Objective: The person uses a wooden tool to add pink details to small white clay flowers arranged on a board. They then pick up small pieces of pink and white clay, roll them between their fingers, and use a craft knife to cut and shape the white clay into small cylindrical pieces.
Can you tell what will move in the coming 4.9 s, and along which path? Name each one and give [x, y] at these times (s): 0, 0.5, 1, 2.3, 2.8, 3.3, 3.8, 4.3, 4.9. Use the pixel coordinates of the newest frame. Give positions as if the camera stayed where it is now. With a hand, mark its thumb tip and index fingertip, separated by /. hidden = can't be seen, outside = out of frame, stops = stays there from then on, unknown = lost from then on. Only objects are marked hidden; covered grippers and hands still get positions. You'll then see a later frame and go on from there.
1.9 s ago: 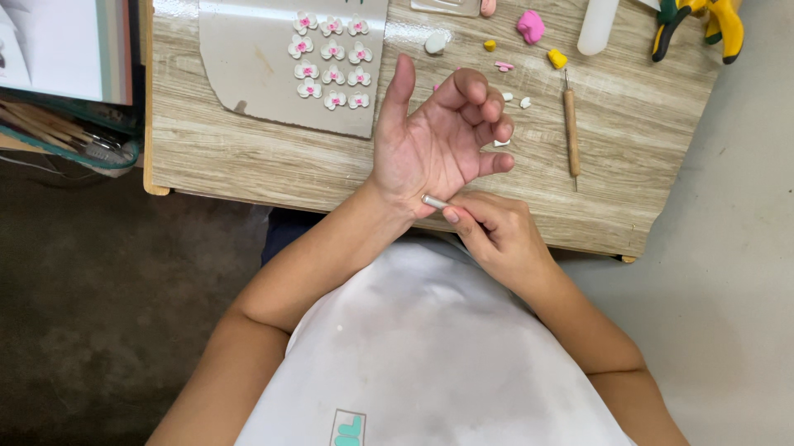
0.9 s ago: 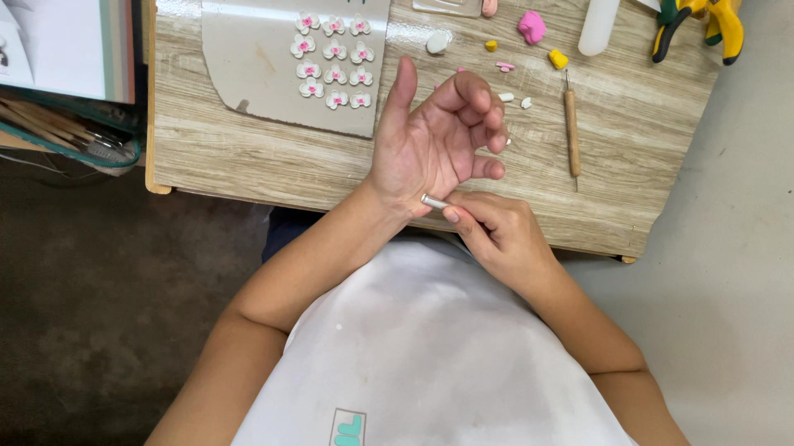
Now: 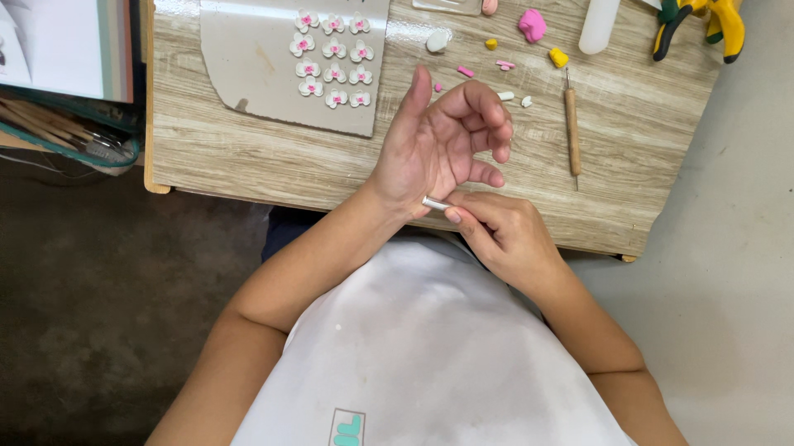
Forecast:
silver craft knife: [442, 206] [441, 208] [449, 210] [469, 202] [450, 152] [475, 159] [468, 169] [469, 169] [449, 186]
small white clay petal: [424, 199] [424, 202] [418, 198] [446, 197] [441, 174] [436, 150] [439, 150] [438, 148] hidden
left hand: [420, 71]/[493, 122] [426, 75]/[495, 126] [413, 60]/[479, 103] [414, 71]/[461, 98] [383, 155]/[398, 161] [417, 164]/[418, 160] [427, 160]/[428, 157] [427, 165]/[430, 157] [424, 153]/[444, 139]
right hand: [450, 211]/[446, 223] [451, 211]/[439, 216] [461, 215]/[441, 211] [453, 197]/[444, 195] [447, 153]/[449, 149] [464, 158]/[465, 152] [459, 171]/[448, 161] [459, 170]/[449, 161] [451, 179]/[447, 168]

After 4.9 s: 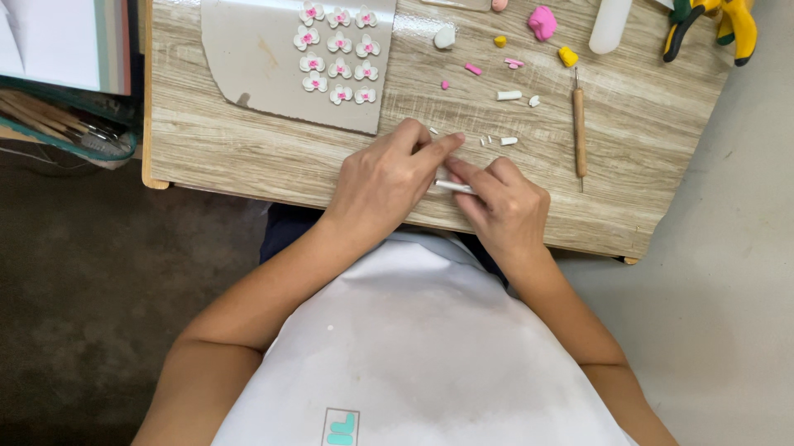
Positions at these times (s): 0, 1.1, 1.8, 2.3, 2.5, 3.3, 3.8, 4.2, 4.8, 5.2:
silver craft knife: [455, 187] [452, 187] [488, 165] [513, 170] [513, 160] [483, 193] [514, 174] [458, 200] [448, 202] [450, 204]
small white clay petal: hidden hidden [447, 152] [445, 168] [444, 174] [440, 201] [441, 191] [437, 190] [435, 196] [434, 197]
left hand: [433, 154]/[454, 139] [435, 155]/[438, 154] [437, 151]/[442, 147] [458, 155]/[453, 154] [468, 154]/[472, 150] [441, 60]/[505, 64] [427, 55]/[497, 57] [410, 48]/[490, 51] [412, 56]/[513, 89] [412, 59]/[509, 91]
right hand: [458, 180]/[454, 168] [454, 183]/[451, 164] [479, 166]/[476, 150] [480, 165]/[482, 154] [464, 165]/[471, 153] [443, 203]/[463, 200] [500, 197]/[481, 171] [464, 209]/[448, 207] [453, 211]/[451, 215] [455, 212]/[451, 214]

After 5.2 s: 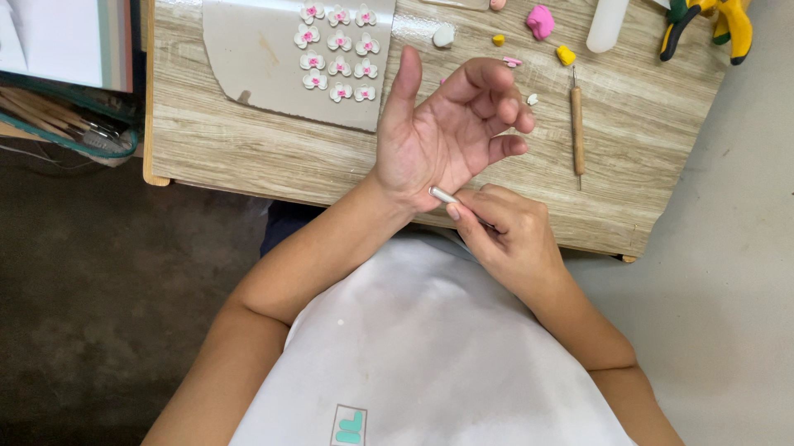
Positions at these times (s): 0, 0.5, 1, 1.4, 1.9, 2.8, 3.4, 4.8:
silver craft knife: [448, 199] [447, 199] [446, 200] [446, 198] [485, 202] [458, 156] [471, 152] [484, 163]
small white clay petal: [432, 190] [431, 192] [430, 191] [432, 190] [429, 190] hidden hidden [449, 145]
left hand: [410, 54]/[505, 85] [404, 52]/[498, 84] [394, 45]/[492, 73] [397, 40]/[474, 52] [410, 42]/[482, 53] [384, 105]/[430, 121] [419, 166]/[416, 161] [437, 160]/[440, 151]
right hand: [453, 208]/[449, 209] [453, 208]/[450, 216] [452, 210]/[442, 201] [456, 208]/[443, 195] [460, 210]/[468, 183] [451, 157]/[450, 152] [453, 146]/[452, 131] [465, 165]/[460, 177]

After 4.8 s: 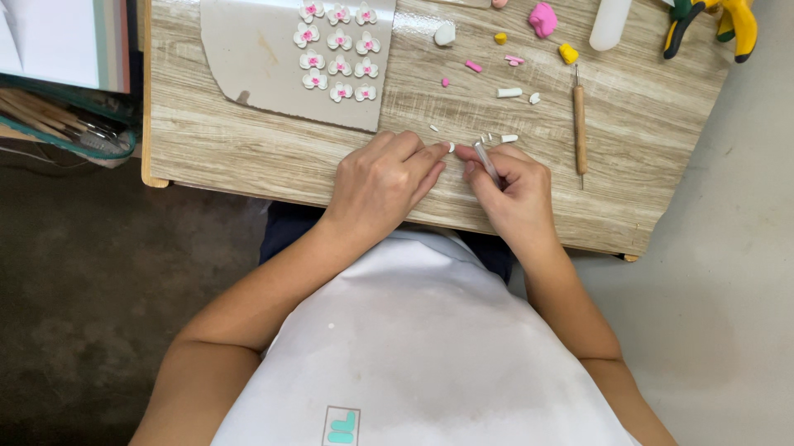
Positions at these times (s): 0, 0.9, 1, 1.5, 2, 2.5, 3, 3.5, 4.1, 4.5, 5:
silver craft knife: [486, 164] [489, 167] [486, 168] [481, 168] [502, 170] [480, 168] [501, 160] [533, 166] [484, 171] [485, 166] [483, 174]
left hand: [440, 162]/[443, 152] [440, 162]/[441, 152] [439, 160]/[440, 153] [440, 163]/[442, 153] [440, 166]/[443, 159] [440, 170]/[441, 160] [443, 175]/[442, 164] [444, 167]/[444, 157] [440, 162]/[442, 154] [439, 159]/[443, 148] [439, 155]/[450, 137]
right hand: [467, 166]/[463, 177] [471, 167]/[470, 183] [467, 168]/[467, 180] [465, 170]/[464, 183] [480, 171]/[481, 187] [464, 168]/[456, 170] [481, 161]/[474, 154] [508, 165]/[499, 153] [464, 173]/[461, 169] [470, 172]/[463, 153] [468, 179]/[461, 170]

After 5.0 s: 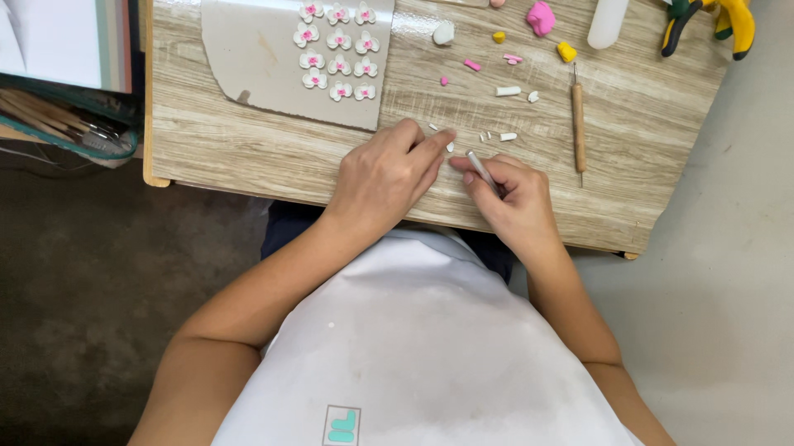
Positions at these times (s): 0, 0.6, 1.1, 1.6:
silver craft knife: [483, 172] [486, 168] [498, 165] [514, 168]
left hand: [438, 153]/[449, 135] [441, 159]/[437, 154] [439, 161]/[439, 157] [441, 163]/[448, 157]
right hand: [468, 177]/[460, 168] [468, 173]/[461, 162] [478, 173]/[473, 165] [491, 169]/[486, 171]

